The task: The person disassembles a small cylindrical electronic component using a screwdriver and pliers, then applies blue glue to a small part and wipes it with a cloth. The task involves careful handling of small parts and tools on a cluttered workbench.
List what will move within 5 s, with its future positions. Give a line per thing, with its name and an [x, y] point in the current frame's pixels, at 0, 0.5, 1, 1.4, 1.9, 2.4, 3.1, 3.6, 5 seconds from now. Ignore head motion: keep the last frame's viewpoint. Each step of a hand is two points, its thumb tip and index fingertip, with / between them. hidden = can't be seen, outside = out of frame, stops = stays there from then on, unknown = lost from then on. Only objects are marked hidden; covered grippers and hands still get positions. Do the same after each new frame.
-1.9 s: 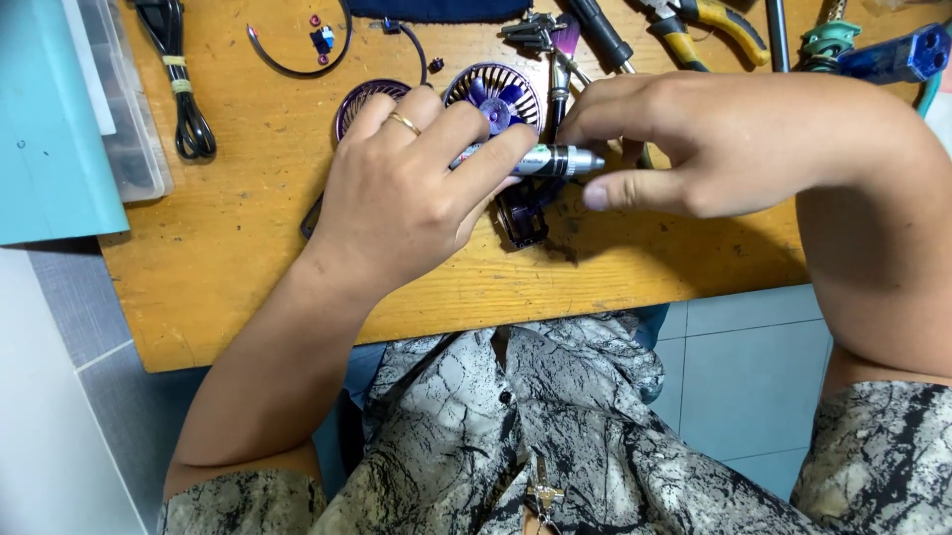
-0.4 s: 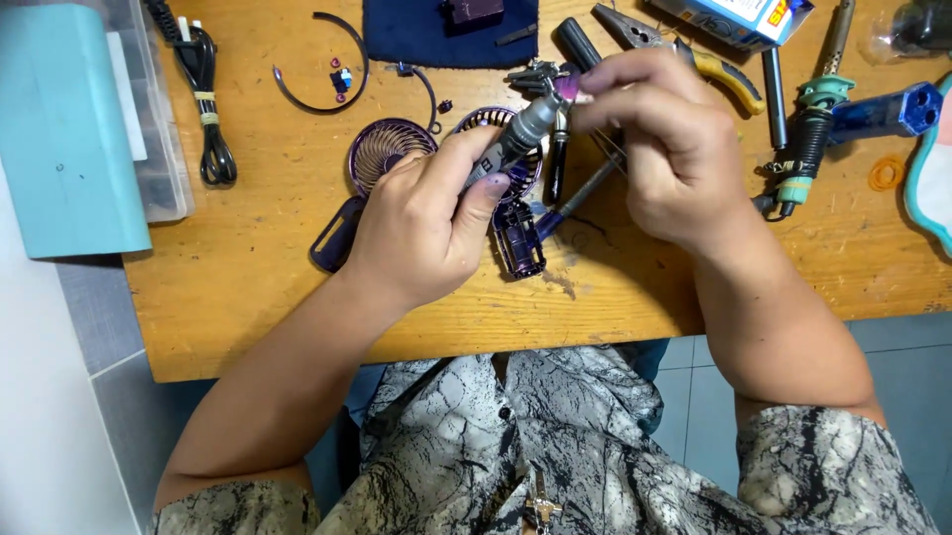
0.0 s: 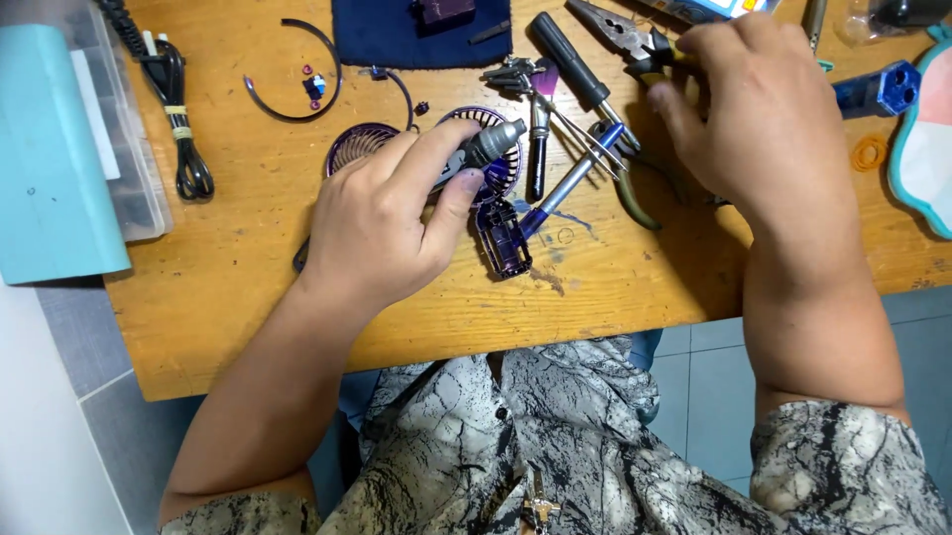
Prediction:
black marker barrel: [451, 163] [457, 169] [431, 161] [446, 165] [455, 165] [457, 195] [469, 220] [491, 248] [494, 222]
gray marker end piece: [498, 140] [509, 147] [469, 112] [492, 128] [501, 130] [506, 171] [520, 201] [539, 221] [548, 204]
yellow-handled long-nose pliers: [647, 52] [661, 50] [572, 140] [538, 163] [540, 168] [550, 194] [558, 206] [575, 221] [584, 221]
left hand: [470, 175]/[471, 131] [477, 180]/[473, 141] [452, 165]/[455, 122] [468, 176]/[463, 123] [473, 177]/[465, 124] [478, 217]/[457, 176] [492, 246]/[494, 220] [481, 263]/[530, 267] [515, 246]/[484, 209]
right hand: [659, 82]/[687, 38] [669, 71]/[703, 24] [603, 190]/[581, 172] [569, 205]/[583, 193] [544, 213]/[583, 173] [573, 221]/[548, 144] [579, 215]/[556, 151] [570, 208]/[572, 164] [599, 238]/[571, 184]

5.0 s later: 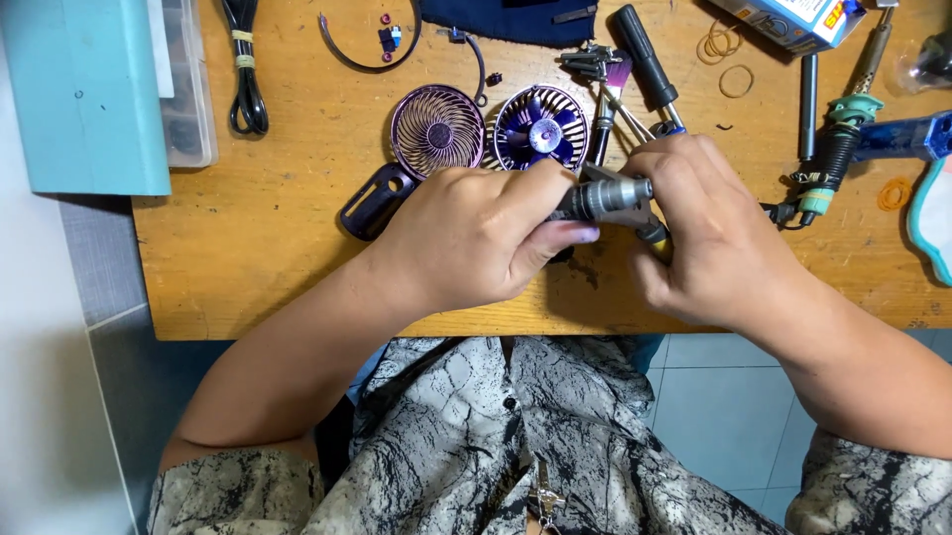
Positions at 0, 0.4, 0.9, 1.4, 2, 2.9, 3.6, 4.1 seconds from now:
black marker barrel: [565, 205] [559, 173] [542, 168] [520, 190] [538, 151] [519, 152] stops
gray marker end piece: [613, 196] [604, 157] [566, 142] [555, 121] [571, 121] [566, 120] stops
yellow-handled long-nose pliers: [643, 218] [684, 164] [725, 75] [718, 74] stops
olive-handled end nippers: hidden hidden [729, 186] [717, 169] [804, 161] [773, 100] [740, 172] [740, 172]
left hand: [586, 231]/[554, 191] [576, 196]/[552, 213] [564, 176]/[578, 165] [541, 157]/[573, 144] [550, 165]/[583, 138] [558, 157]/[569, 139] [564, 156]/[571, 146] [563, 151]/[575, 126]
right hand: [648, 238]/[634, 180] [680, 217]/[656, 156] [699, 110]/[756, 35] [664, 209]/[705, 192] [769, 195]/[756, 219] [745, 162]/[782, 176] [742, 102]/[765, 86] [712, 124]/[730, 76]

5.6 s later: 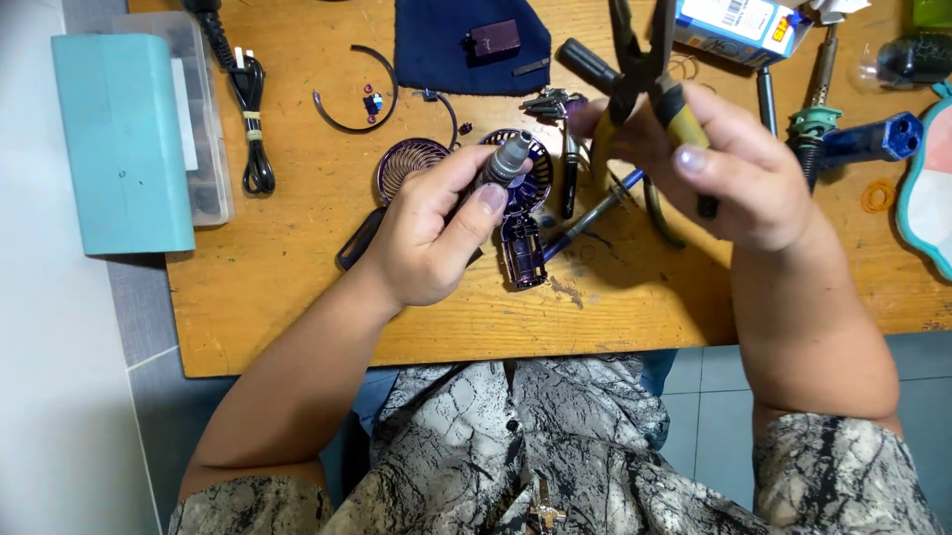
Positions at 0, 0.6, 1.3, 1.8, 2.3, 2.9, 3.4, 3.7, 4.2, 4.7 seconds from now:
black marker barrel: [474, 193] [476, 205] [481, 199] [497, 205] [514, 222] [512, 211] [510, 223] [518, 230] [516, 217] [507, 208]
gray marker end piece: [509, 158] [524, 163] [528, 173] [541, 184] [560, 209] [549, 197] [552, 210] [561, 221] [554, 205] [548, 196]
yellow-handled long-nose pliers: [644, 86] [560, 171] [569, 182] [562, 188] [564, 211] [558, 208] [556, 221] [560, 224] [558, 218] [559, 209]
left hand: [498, 193]/[522, 167] [510, 197]/[511, 153] [508, 197]/[502, 141] [515, 207]/[508, 166] [527, 220]/[515, 189] [527, 218]/[515, 185] [533, 229]/[519, 190] [534, 248]/[528, 199] [531, 232]/[518, 185] [530, 226]/[514, 188]
right hand: [679, 166]/[612, 111] [579, 205]/[604, 188] [629, 209]/[593, 185] [577, 207]/[595, 195] [569, 216]/[582, 160] [571, 222]/[572, 163] [578, 238]/[571, 178] [556, 228]/[573, 180] [583, 213]/[576, 171] [585, 225]/[574, 174]

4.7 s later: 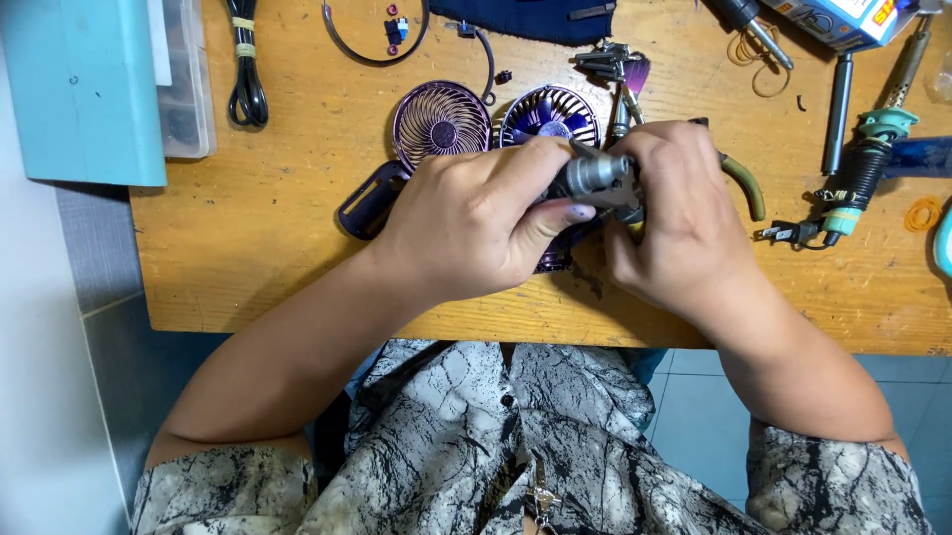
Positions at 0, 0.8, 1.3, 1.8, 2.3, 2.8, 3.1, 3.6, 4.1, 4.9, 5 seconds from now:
black marker barrel: [556, 183] [557, 176] [555, 166] [576, 171] [581, 180] [557, 149] [542, 130] [548, 122] [543, 101] [535, 70] [559, 113]
gray marker end piece: [598, 172] [597, 166] [597, 153] [627, 159] [627, 184] [721, 79] [753, 42] [750, 28] outside outside outside
yellow-handled long-nose pliers: [625, 195] [635, 184] [639, 170] [655, 178] [654, 180] [753, 114] [780, 96] [752, 99] [702, 18] [738, 3] [723, 25]
left hand: [583, 208]/[565, 159] [589, 204]/[541, 172] [591, 189]/[544, 162] [607, 194]/[582, 172] [608, 202]/[581, 178] [600, 201]/[590, 197] [610, 198]/[570, 32] [606, 174]/[594, 4] [510, 26]/outside [561, 102]/[594, 45] [581, 137]/[621, 83]
right hand: [626, 209]/[628, 150] [638, 198]/[638, 144] [645, 185]/[645, 135] [663, 212]/[660, 154] [669, 208]/[664, 155] [753, 153]/[772, 89] [772, 138]/[780, 97] [708, 180]/[690, 163] [686, 79]/[701, 12] [762, 89]/outside [766, 101]/outside

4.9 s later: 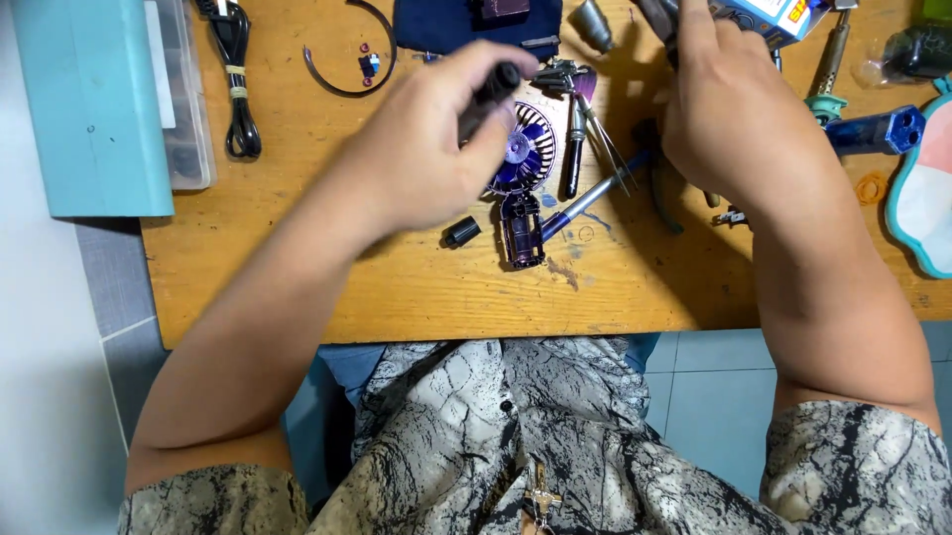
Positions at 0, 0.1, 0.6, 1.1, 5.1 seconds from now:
black marker barrel: [491, 95] [515, 129] [550, 160] [544, 166] hidden
yellow-handled long-nose pliers: [663, 24] [657, 43] [663, 80] stops
left hand: [515, 120]/[540, 70] [534, 148]/[565, 100] [546, 174]/[594, 119] [515, 174]/[561, 124] [460, 69]/[476, 25]
right hand: [697, 94]/outside [705, 104]/[692, 7] [670, 119]/[673, 65] [596, 171]/[594, 155] [515, 81]/[498, 31]

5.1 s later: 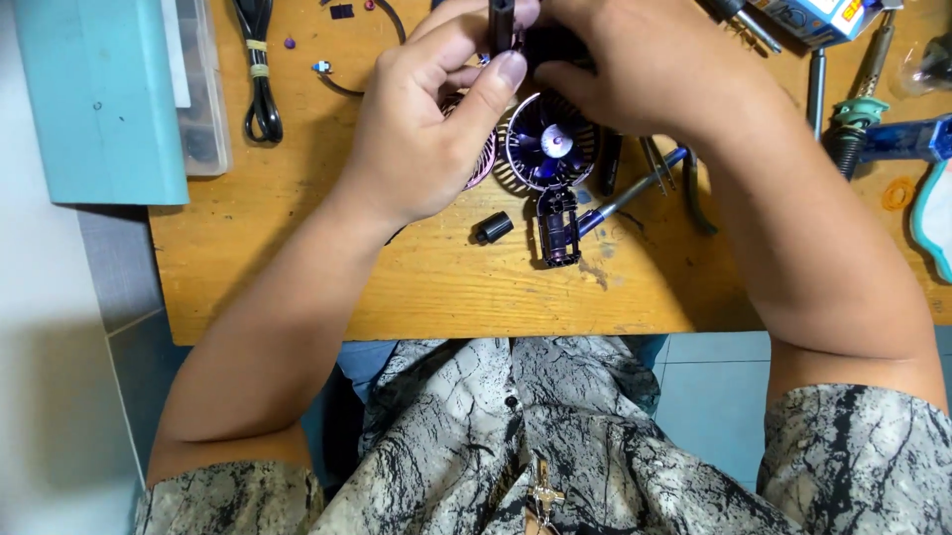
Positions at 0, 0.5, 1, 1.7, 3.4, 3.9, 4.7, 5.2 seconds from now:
dark blue cloth: hidden hidden hidden [648, 264] [703, 297] stops
blue and white carton: [818, 18] [818, 18] hidden hidden hidden hidden [673, 197] [620, 209]
dark ink tube: [501, 27] [501, 28] [520, 48] [688, 337] [682, 293] [654, 301] [705, 314] [705, 314]
left hand: [512, 62]/[532, 15] [511, 59]/[530, 15] [516, 66]/[532, 32] [633, 334]/[664, 306] [625, 258]/[642, 243] [616, 286]/[632, 260] [639, 273]/[653, 199] [584, 226]/[611, 175]

